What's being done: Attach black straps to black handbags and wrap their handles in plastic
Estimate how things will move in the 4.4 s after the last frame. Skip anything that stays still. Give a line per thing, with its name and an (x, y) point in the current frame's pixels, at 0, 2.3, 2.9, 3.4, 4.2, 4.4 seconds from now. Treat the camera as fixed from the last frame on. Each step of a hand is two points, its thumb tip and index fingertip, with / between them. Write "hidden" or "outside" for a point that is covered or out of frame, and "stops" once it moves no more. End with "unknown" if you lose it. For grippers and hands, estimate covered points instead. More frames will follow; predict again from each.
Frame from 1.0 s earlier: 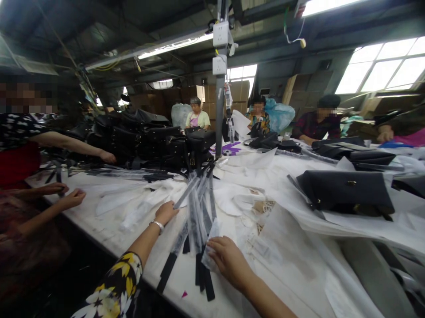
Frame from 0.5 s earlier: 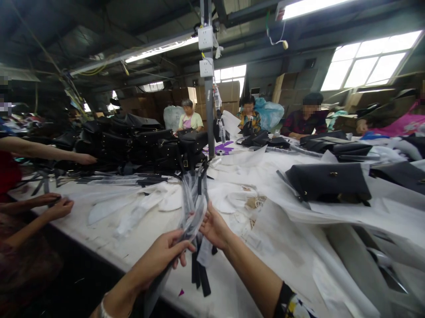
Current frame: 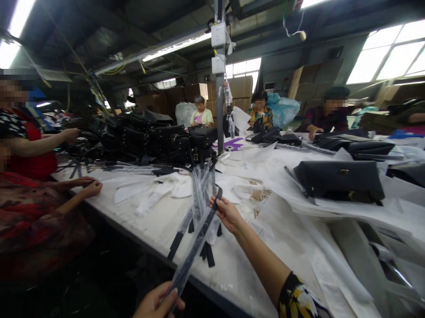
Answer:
black strap in clear plastic sleeve: (191, 256) (176, 196) (175, 196) hidden hidden hidden
right hand: (190, 203)/(191, 200) (161, 193)/(162, 198) (152, 170)/(154, 171) (144, 166)/(146, 165) (140, 164)/(142, 164) (145, 156)/(147, 153)

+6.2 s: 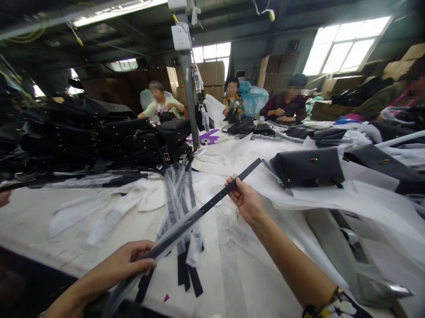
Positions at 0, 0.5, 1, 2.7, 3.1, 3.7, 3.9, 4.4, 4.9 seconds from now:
black strap in clear plastic sleeve: (163, 246) (176, 307) (146, 293) hidden (193, 248) (176, 261) stops
black handbag with gold buckles: (174, 133) (174, 133) (174, 133) (162, 124) (210, 188) (256, 257) (255, 259) (262, 234) (270, 251)
left hand: (131, 266)/(133, 267) (103, 272)/(104, 262) (63, 264)/(67, 253) (130, 126)/(126, 124) (152, 190)/(149, 186) (192, 251)/(184, 242) (194, 271)/(187, 272) (203, 268)/(209, 259) (200, 272)/(203, 262)
right hand: (212, 182)/(207, 181) outside outside unknown

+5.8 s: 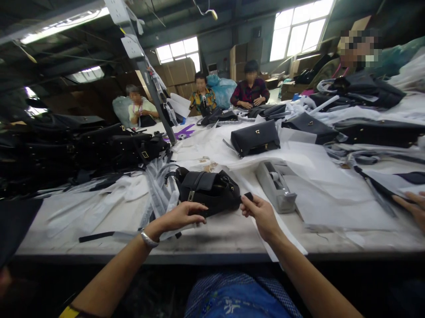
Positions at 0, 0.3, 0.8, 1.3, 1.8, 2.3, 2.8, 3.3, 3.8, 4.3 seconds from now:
black strap in clear plastic sleeve: (166, 230) (174, 223) (149, 240) (165, 238) (163, 222) (165, 220) (166, 213) (177, 211) (166, 219) (168, 218)
black handbag with gold buckles: (208, 192) (208, 192) (208, 192) (208, 192) (208, 192) (208, 192) (215, 196) (212, 200) (207, 209) (206, 211)
left hand: (179, 224)/(182, 217) (171, 228)/(176, 216) (194, 213)/(198, 211) (194, 207)/(186, 220) (188, 215)/(198, 212) (184, 222)/(196, 217) (196, 179)/(191, 185) (201, 178)/(189, 188) (192, 190)/(183, 193) (189, 193)/(179, 196)
right hand: (218, 200)/(219, 209) (244, 203)/(245, 210) (215, 205)/(211, 215) (213, 206)/(207, 217) (212, 212)/(207, 210) (206, 224)/(205, 217) (211, 186)/(208, 180) (198, 188)/(196, 184) (189, 199)/(192, 194) (187, 204)/(190, 198)

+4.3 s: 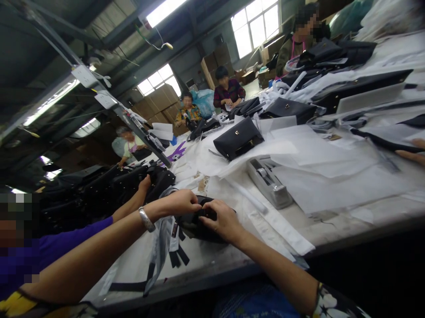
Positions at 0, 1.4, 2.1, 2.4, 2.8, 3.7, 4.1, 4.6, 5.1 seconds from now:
black strap in clear plastic sleeve: (161, 243) (165, 247) (158, 228) (158, 228) (158, 229) (161, 230) (162, 254) (169, 257) (173, 256)
left hand: (173, 212)/(165, 218) (182, 212)/(179, 218) (182, 225)/(182, 216) (183, 225)/(182, 218) (183, 226)/(183, 218) (179, 227)/(179, 219) (178, 223)/(175, 217) (182, 223)/(176, 217) (185, 223)/(178, 219)
right hand: (176, 223)/(178, 216) (179, 221)/(182, 212) (183, 218)/(186, 212) (182, 221)/(183, 212) (192, 225)/(192, 214) (232, 227)/(225, 224) (192, 225)/(191, 222) (188, 225)/(186, 227) (186, 225)/(188, 228)

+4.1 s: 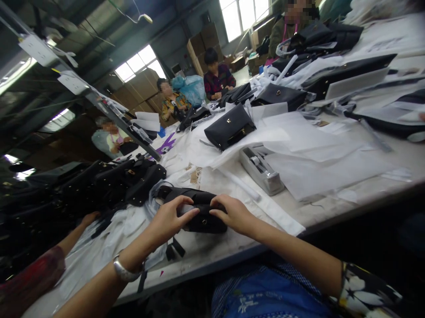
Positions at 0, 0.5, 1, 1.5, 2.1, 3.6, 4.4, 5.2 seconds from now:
black strap in clear plastic sleeve: (156, 247) (164, 250) (168, 248) (173, 244) (173, 246) (162, 255) (156, 246) (15, 272)
black handbag with gold buckles: (198, 211) (200, 214) (200, 212) (203, 211) (202, 214) (200, 214) (182, 208) outside
left hand: (172, 214)/(168, 209) (176, 215)/(169, 208) (179, 215)/(172, 210) (180, 213)/(173, 210) (177, 214)/(172, 209) (174, 221)/(176, 208) (104, 277)/(110, 266) outside
right hand: (186, 216)/(185, 212) (183, 216)/(180, 218) (180, 217)/(182, 219) (180, 216)/(180, 217) (179, 216)/(181, 216) (181, 221)/(184, 221) (148, 237)/(144, 234) outside

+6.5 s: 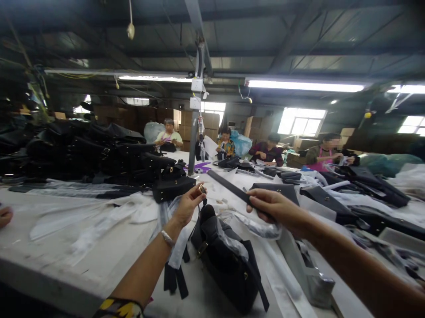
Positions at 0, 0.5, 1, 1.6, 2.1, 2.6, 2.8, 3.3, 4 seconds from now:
black strap in clear plastic sleeve: (256, 230) (243, 245) (237, 249) (224, 247) (223, 252) (224, 252) (225, 255) (225, 262) (229, 255)
black handbag with gold buckles: (226, 261) (229, 261) (230, 255) (225, 255) (226, 264) (228, 269) (228, 269) (228, 277) (225, 273)
left hand: (180, 198)/(177, 187) (181, 204)/(183, 197) (184, 196)/(187, 187) (184, 196)/(183, 187) (202, 210)/(203, 200) (202, 212)/(205, 207) (207, 216)/(210, 210) (211, 225)/(214, 213) (203, 221)/(202, 213)
right hand: (223, 202)/(223, 207) (222, 219)/(220, 224) (223, 215)/(220, 222) (208, 211)/(206, 218) (198, 204)/(198, 196) (204, 185)/(195, 185) (249, 160)/(236, 160) (216, 208)/(211, 214) (229, 204)/(221, 206)

